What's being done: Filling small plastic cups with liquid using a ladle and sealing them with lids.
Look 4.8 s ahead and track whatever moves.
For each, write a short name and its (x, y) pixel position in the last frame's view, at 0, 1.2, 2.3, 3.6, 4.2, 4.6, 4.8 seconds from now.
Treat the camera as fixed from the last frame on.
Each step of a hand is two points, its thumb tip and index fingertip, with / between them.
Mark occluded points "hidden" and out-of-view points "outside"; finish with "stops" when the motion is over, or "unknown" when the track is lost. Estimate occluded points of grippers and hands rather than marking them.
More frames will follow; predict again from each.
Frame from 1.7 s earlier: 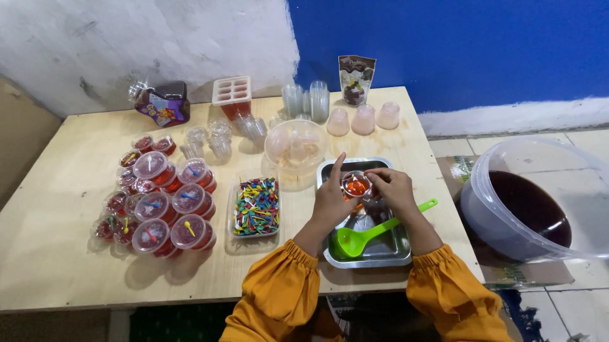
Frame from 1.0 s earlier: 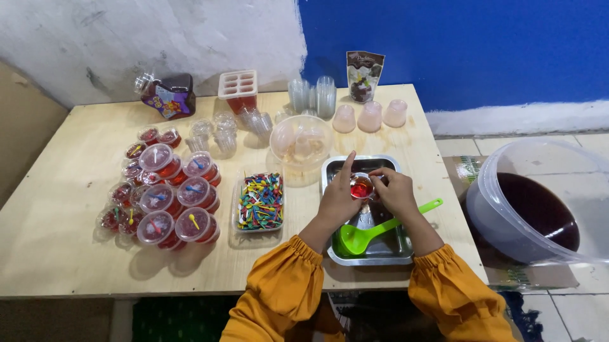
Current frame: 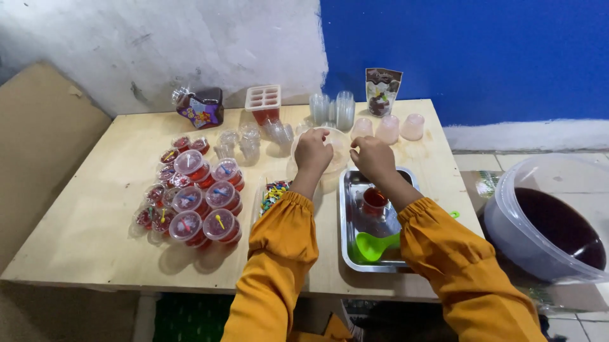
clear round plastic lid: hidden (373, 169) (375, 200) stops
left hand: (329, 147)/(329, 134) (363, 173)/(366, 169) (367, 207)/(370, 201) (367, 206)/(366, 193) (370, 208)/(367, 185) stops
right hand: (353, 152)/(356, 148) (383, 169)/(382, 167) (390, 209)/(381, 200) (385, 209)/(376, 187) (380, 212)/(376, 185) stops

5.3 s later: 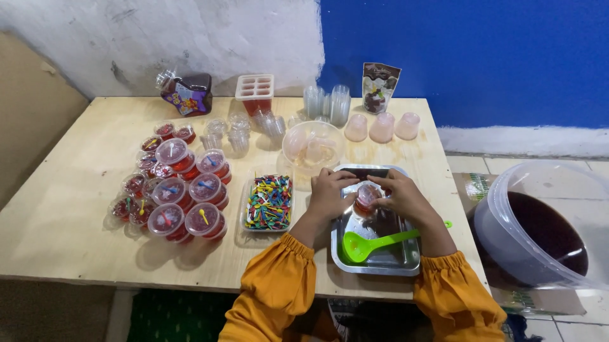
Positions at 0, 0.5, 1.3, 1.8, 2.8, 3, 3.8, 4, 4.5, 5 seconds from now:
left hand: (358, 195)/(360, 181) (358, 196)/(361, 185) (360, 200)/(362, 184) (362, 202)/(361, 185) (363, 200)/(359, 182) (363, 200)/(360, 182) (360, 196)/(360, 185) (360, 197)/(360, 186) (370, 201)/(361, 183) (362, 200)/(359, 181)
right hand: (369, 208)/(368, 178) (368, 208)/(370, 182) (368, 211)/(372, 182) (376, 212)/(375, 186) (377, 201)/(382, 183) (375, 205)/(374, 175) (379, 201)/(386, 189) stops

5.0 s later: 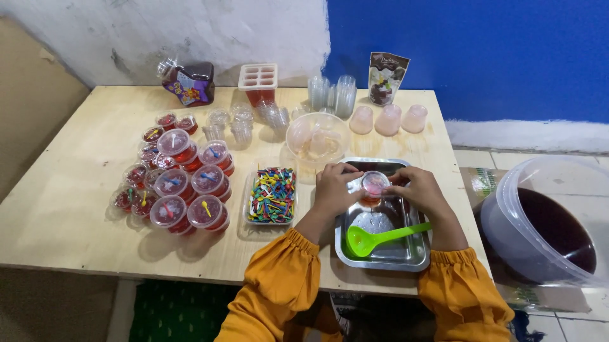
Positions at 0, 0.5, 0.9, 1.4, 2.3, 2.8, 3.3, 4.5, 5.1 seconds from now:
right hand: (385, 193)/(390, 182) (381, 195)/(380, 174) (379, 196)/(385, 177) (381, 193)/(395, 185) (375, 197)/(384, 177) (378, 198)/(384, 175) (377, 193)/(388, 178) (372, 197)/(384, 176) (374, 202)/(380, 175)

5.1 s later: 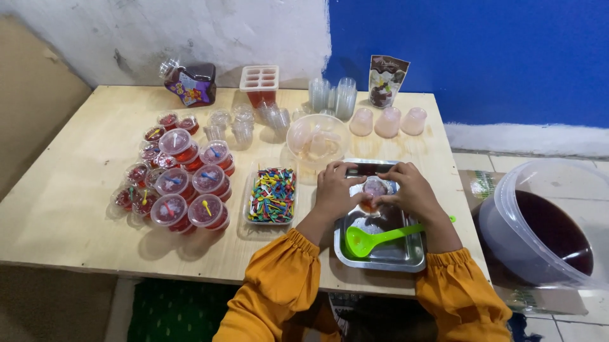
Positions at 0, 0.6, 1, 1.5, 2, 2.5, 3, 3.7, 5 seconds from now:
left hand: (367, 195)/(366, 180) (366, 192)/(363, 180) (367, 200)/(364, 181) (362, 193)/(364, 179) (366, 197)/(365, 179) (367, 193)/(364, 176) (369, 197)/(366, 179) (361, 192)/(360, 168) (363, 199)/(361, 177)
right hand: (374, 204)/(380, 178) (372, 198)/(384, 179) (370, 207)/(378, 182) (375, 192)/(386, 175) (373, 201)/(378, 177) (375, 199)/(386, 179) (375, 203)/(380, 178) (380, 198)/(388, 185) (373, 207)/(378, 179)

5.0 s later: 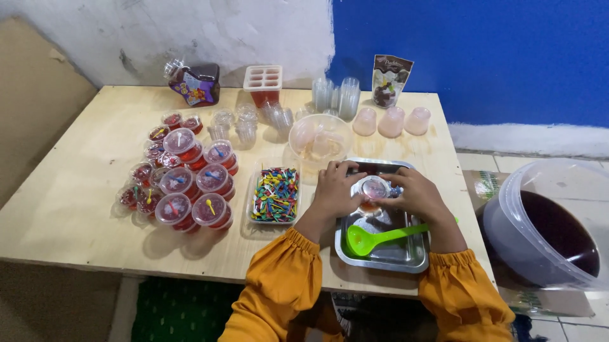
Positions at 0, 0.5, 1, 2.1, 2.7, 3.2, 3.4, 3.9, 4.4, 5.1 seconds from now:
tiny blue plastic spoon: hidden hidden hidden hidden hidden (361, 174) (379, 182) (382, 189) stops
left hand: (366, 198)/(365, 176) (368, 198)/(363, 180) (367, 197)/(363, 180) (275, 193)/(274, 190) (277, 185)/(275, 183) (356, 178)/(354, 177) (376, 186)/(374, 184) (378, 193)/(375, 191) stops
right hand: (377, 206)/(382, 179) (376, 207)/(381, 179) (373, 208)/(387, 182) (289, 188)/(283, 183) (289, 182)/(289, 182) (364, 176)/(368, 173) (384, 184)/(387, 182) (383, 192)/(388, 192) stops

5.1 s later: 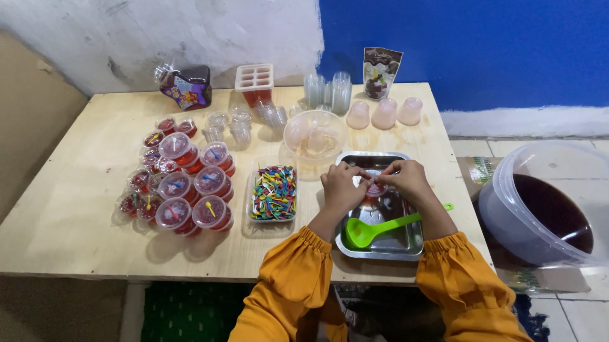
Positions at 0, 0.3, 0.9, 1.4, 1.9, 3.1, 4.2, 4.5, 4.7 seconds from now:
small plastic cup of red liquid: (374, 188) (374, 188) (374, 188) (374, 191) (374, 190) (344, 181) (255, 175) (197, 189) (173, 194)
clear round plastic lid: (375, 183) (375, 183) (375, 183) (375, 186) (376, 185) (344, 176) (254, 169) (195, 182) (171, 189)
tiny blue plastic spoon: (373, 178) (375, 181) (375, 181) (375, 182) (376, 181) (344, 171) (254, 166) (197, 180) (173, 187)
left hand: (368, 184)/(366, 178) (363, 179)/(363, 173) (359, 179)/(354, 182) (368, 183)/(357, 183) (368, 180)/(358, 181) (331, 166)/(334, 167) (238, 166)/(245, 166) (179, 178)/(181, 176) (155, 184)/(155, 187)
right hand: (377, 182)/(382, 178) (377, 181)/(385, 174) (381, 176)/(386, 172) (379, 177)/(384, 172) (384, 174)/(386, 173) (356, 163)/(357, 166) (264, 160)/(268, 166) (208, 173)/(216, 178) (182, 185)/(192, 186)

